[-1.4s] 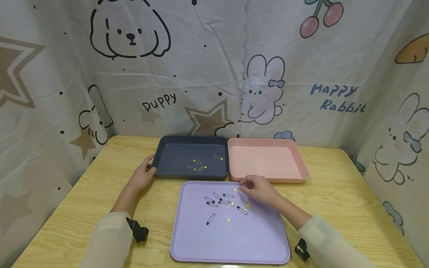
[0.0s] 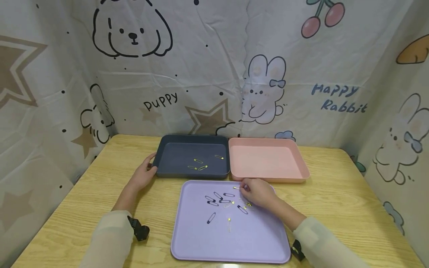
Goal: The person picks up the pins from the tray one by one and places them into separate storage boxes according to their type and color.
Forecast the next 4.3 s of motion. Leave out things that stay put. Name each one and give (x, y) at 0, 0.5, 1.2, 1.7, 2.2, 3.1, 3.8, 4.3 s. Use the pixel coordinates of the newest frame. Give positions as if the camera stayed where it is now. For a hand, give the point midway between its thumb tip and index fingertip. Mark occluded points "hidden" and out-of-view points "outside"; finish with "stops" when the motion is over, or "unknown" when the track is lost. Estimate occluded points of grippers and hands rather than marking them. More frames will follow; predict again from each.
gold safety pin: (237, 188) (228, 180) (200, 160) (187, 154) (183, 154) (183, 164) stops
right hand: (240, 187) (231, 180) (205, 161) (191, 154) (187, 155) (188, 156) (198, 160) (204, 164)

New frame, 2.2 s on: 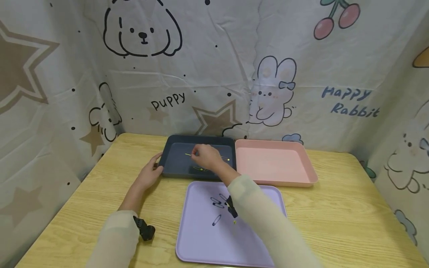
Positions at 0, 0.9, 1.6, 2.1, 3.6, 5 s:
gold safety pin: (189, 155) (189, 164) stops
gold safety pin: (256, 211) (256, 211) (256, 211) (256, 211) (257, 210) (249, 185)
right hand: (193, 156) (194, 156) (204, 161) (211, 165) (259, 209) (253, 188)

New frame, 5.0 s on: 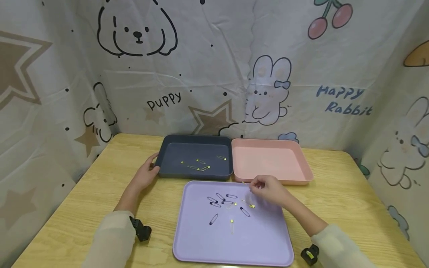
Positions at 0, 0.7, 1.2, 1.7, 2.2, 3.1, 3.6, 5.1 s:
gold safety pin: (245, 184) (229, 165) (219, 158) (216, 155) (212, 153) (213, 160) stops
right hand: (249, 187) (233, 169) (222, 161) (219, 157) (215, 156) (222, 157) (231, 165) (254, 203)

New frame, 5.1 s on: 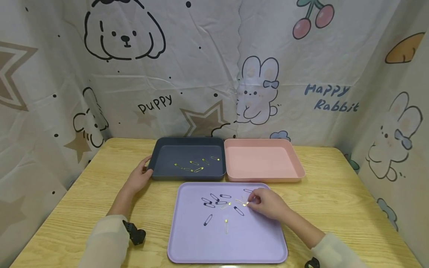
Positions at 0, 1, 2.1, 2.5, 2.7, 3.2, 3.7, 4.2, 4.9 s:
gold safety pin: (246, 203) (246, 195) (230, 165) (222, 157) (219, 154) (209, 149) (201, 146) (198, 148) (205, 155)
right hand: (247, 202) (247, 195) (233, 167) (228, 160) (224, 156) (214, 151) (206, 148) (201, 150) (207, 147)

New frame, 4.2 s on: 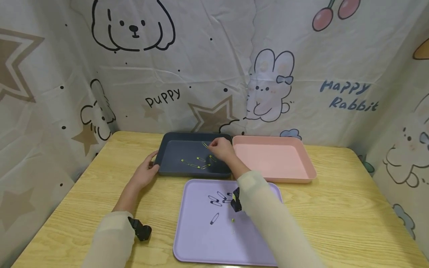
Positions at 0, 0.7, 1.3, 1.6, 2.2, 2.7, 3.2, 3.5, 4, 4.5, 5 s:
gold safety pin: (206, 145) (213, 152) stops
gold safety pin: (249, 203) (249, 203) (249, 203) (249, 203) (249, 203) (249, 203) (249, 203) (246, 201) (245, 201) (245, 200) (241, 188)
right hand: (209, 147) (214, 144) (226, 149) (230, 157) (244, 185) (251, 201) (251, 203) (251, 202) (249, 200) (250, 200) (246, 189)

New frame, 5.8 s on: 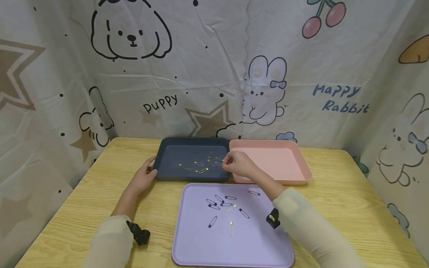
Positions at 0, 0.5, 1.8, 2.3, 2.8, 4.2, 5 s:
gold safety pin: (219, 162) (211, 152) (200, 153) (207, 155) stops
right hand: (224, 166) (215, 154) (202, 152) (209, 150) (213, 154) (226, 187) (233, 204)

